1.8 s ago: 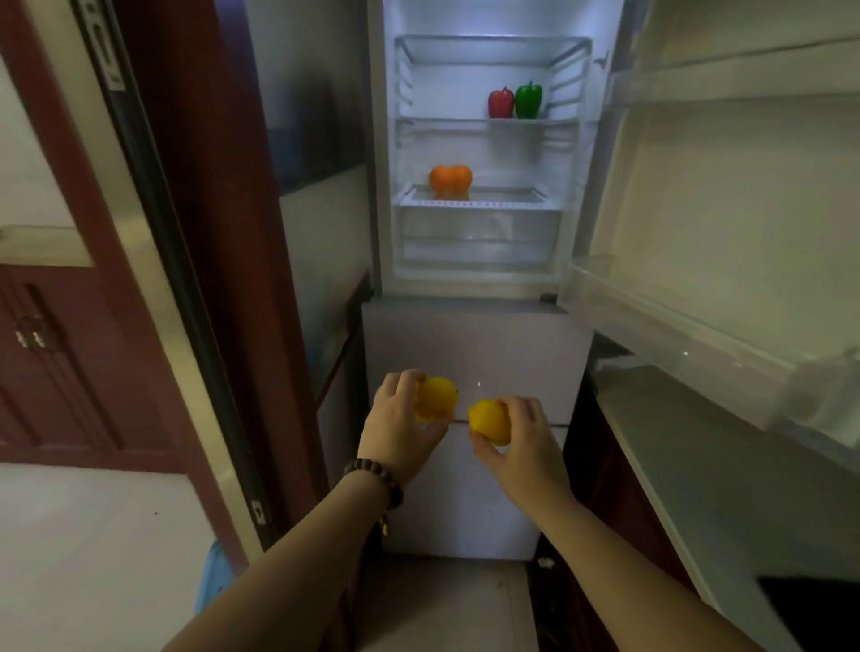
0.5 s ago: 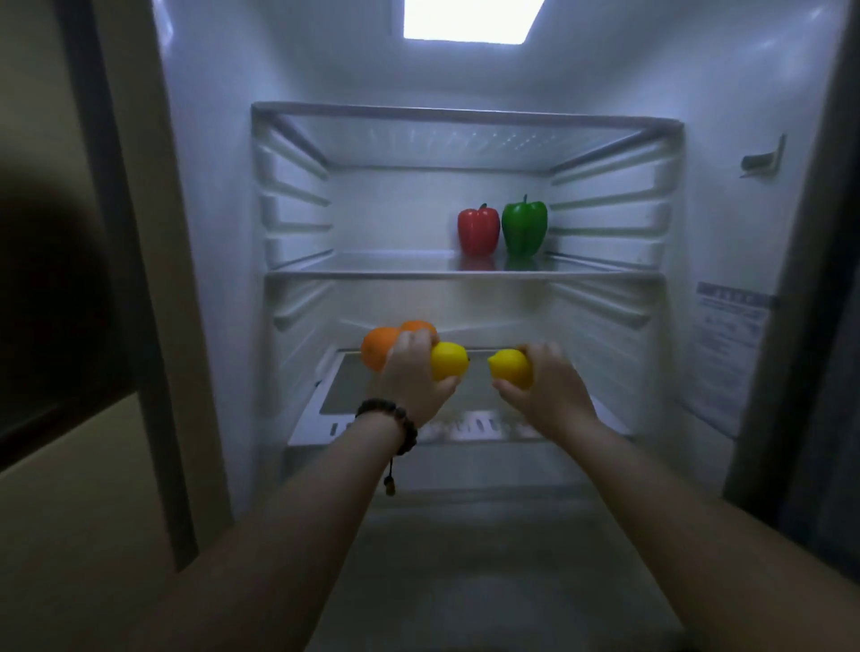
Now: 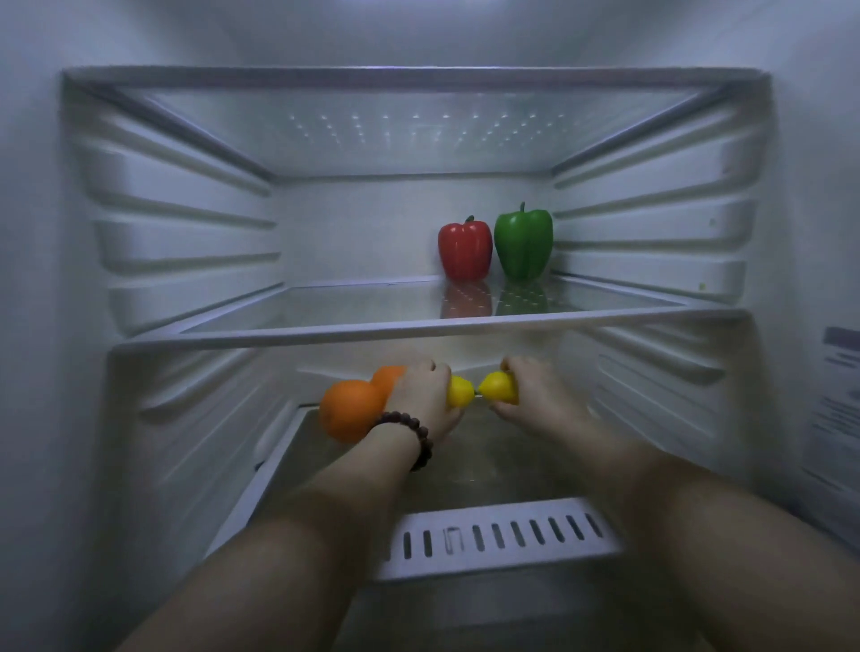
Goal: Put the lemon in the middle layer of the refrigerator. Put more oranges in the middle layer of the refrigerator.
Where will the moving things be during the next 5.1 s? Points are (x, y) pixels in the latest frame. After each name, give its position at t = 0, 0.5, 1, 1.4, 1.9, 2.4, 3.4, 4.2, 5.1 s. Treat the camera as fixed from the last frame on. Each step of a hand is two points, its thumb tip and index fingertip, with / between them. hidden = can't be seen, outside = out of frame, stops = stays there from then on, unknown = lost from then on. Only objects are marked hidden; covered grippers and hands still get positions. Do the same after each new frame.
yellow lemon: (499, 387) (502, 395) (516, 400) stops
left hand: (462, 401)/(448, 377) (476, 408)/(465, 370) (487, 431)/(456, 373) (526, 521)/(489, 444) outside unknown
right hand: (491, 403)/(504, 374) (495, 408)/(502, 361) (513, 440)/(528, 387) (535, 532)/(543, 449) unknown

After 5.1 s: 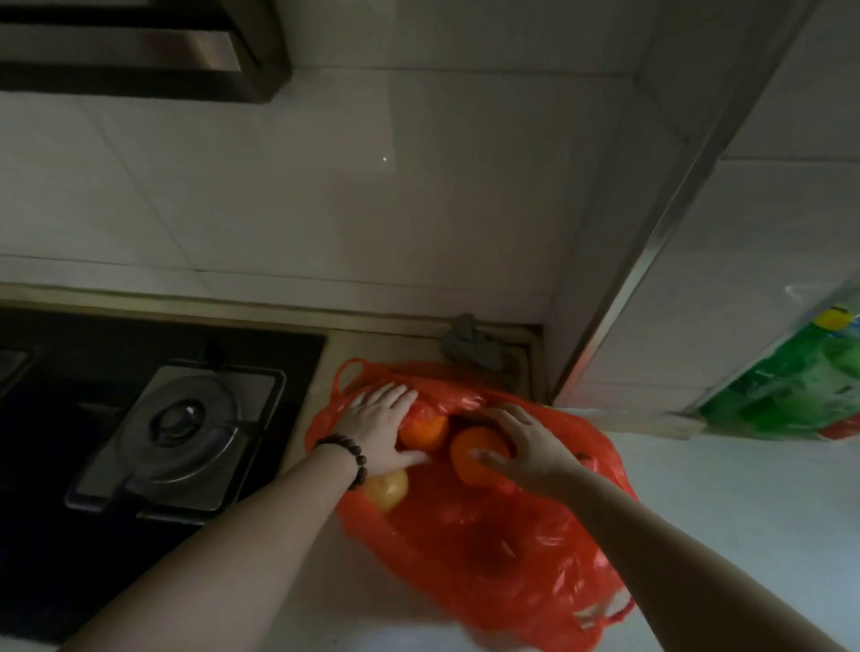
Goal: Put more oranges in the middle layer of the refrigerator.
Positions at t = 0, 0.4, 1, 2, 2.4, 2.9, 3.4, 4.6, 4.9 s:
orange: (423, 429) (437, 425) (432, 433) (19, 626) outside hidden hidden hidden hidden
orange: (480, 454) (480, 451) (470, 458) (179, 560) outside hidden hidden hidden hidden
red plastic bag: (477, 508) (470, 488) stops
left hand: (431, 453)/(416, 383) (440, 485)/(455, 445) (424, 446)/(445, 394) (74, 646)/outside unknown
right hand: (472, 450)/(481, 402) (474, 466)/(468, 420) (462, 483)/(461, 409) (142, 651)/(147, 498) outside unknown

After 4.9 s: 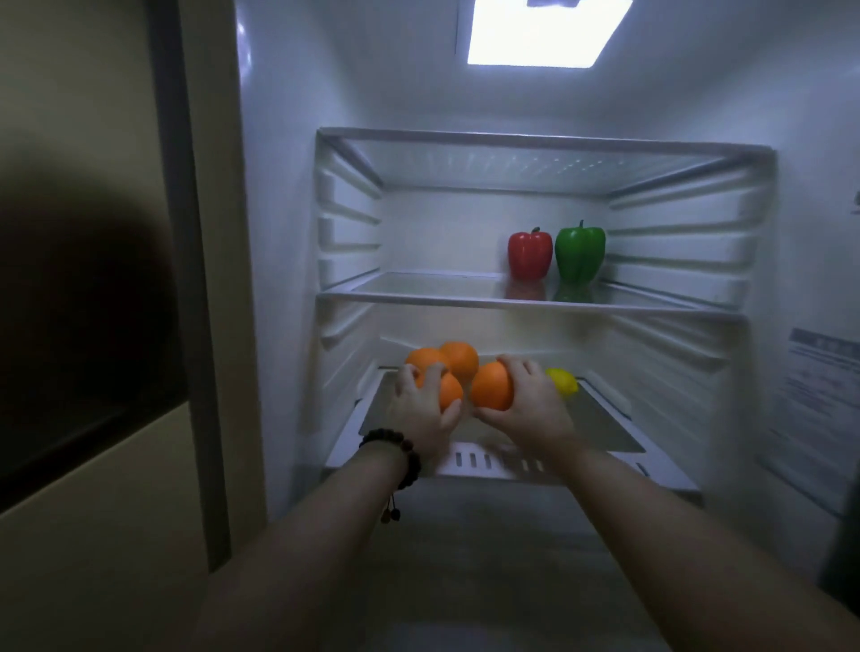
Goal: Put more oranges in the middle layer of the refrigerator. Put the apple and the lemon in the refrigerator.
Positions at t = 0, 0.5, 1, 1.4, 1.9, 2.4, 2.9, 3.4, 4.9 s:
orange: (443, 391) (415, 382) (403, 380) (400, 381) stops
orange: (493, 386) (455, 374) (445, 376) (453, 379) stops
left hand: (457, 399)/(442, 363) (425, 395)/(401, 357) (423, 392)/(405, 356) (442, 401)/(415, 363) (480, 494)/(450, 426) outside unknown
right hand: (472, 411)/(496, 359) (445, 397)/(464, 345) (435, 396)/(458, 338) (466, 392)/(490, 351) (526, 473)/(545, 430) outside unknown

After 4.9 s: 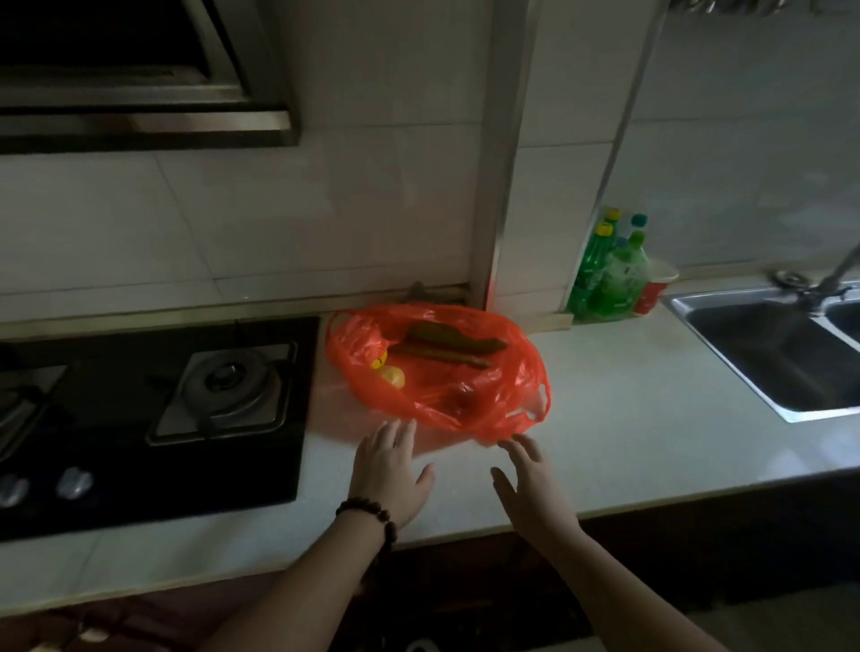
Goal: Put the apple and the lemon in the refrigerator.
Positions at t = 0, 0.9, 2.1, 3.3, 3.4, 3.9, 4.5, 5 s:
yellow apple: (378, 358) (378, 358) (390, 368) (252, 401) (194, 447) outside hidden hidden
brownish-yellow oval fruit: (390, 378) (387, 358) (403, 375) (209, 470) (133, 536) outside hidden hidden
red plastic bag: (441, 372) (441, 386) (426, 327) (426, 327) (426, 327) hidden hidden hidden
left hand: (434, 455)/(411, 410) (401, 360)/(358, 325) (422, 386)/(383, 367) (250, 454)/(145, 476) (190, 509)/(61, 554) unknown
right hand: (490, 465)/(494, 433) (387, 337)/(367, 317) (402, 374)/(371, 348) (274, 426)/(229, 375) (219, 476)/(162, 420) outside unknown

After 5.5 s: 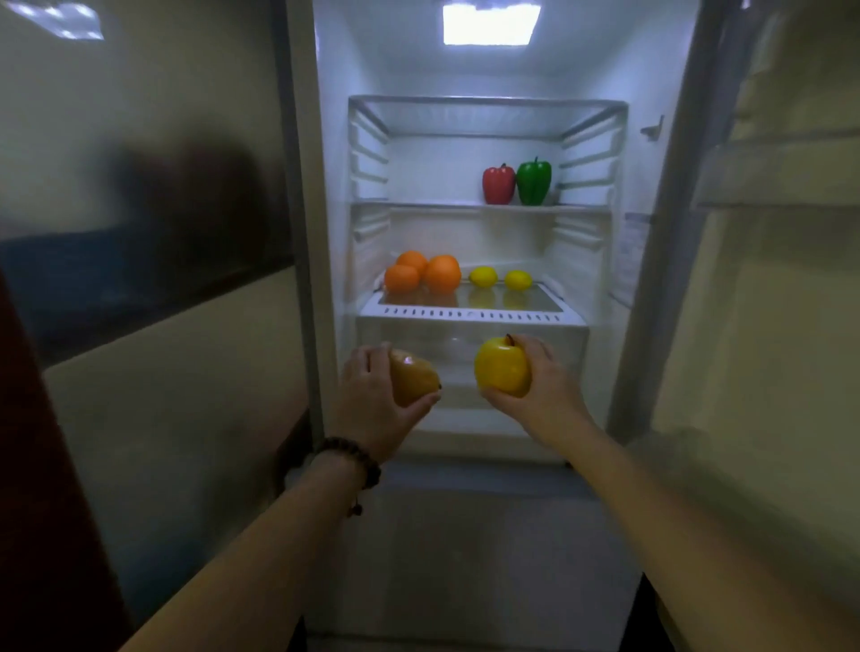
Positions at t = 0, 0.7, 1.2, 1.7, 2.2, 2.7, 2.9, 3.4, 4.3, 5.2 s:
yellow apple: (503, 367) (478, 268) (472, 272) stops
brownish-yellow oval fruit: (410, 378) (404, 288) (408, 285) (408, 222) (457, 175) (427, 180) (426, 186) (430, 182) (420, 172) hidden
left hand: (437, 396)/(392, 345) (427, 296)/(394, 256) (428, 295)/(400, 252) (432, 234)/(395, 189) (470, 191)/(450, 159) (450, 182)/(422, 170) (439, 187)/(424, 171) (439, 185)/(428, 175) (492, 208)/(485, 172) (755, 518)/(749, 445)
right hand: (481, 389)/(506, 332) (465, 276)/(489, 255) (461, 282)/(488, 257) (490, 226)/(503, 199) (506, 217)/(514, 208) (508, 220)/(513, 206) (515, 223)/(515, 206) (518, 227)/(515, 203) (513, 238)/(518, 198) (827, 561)/outside

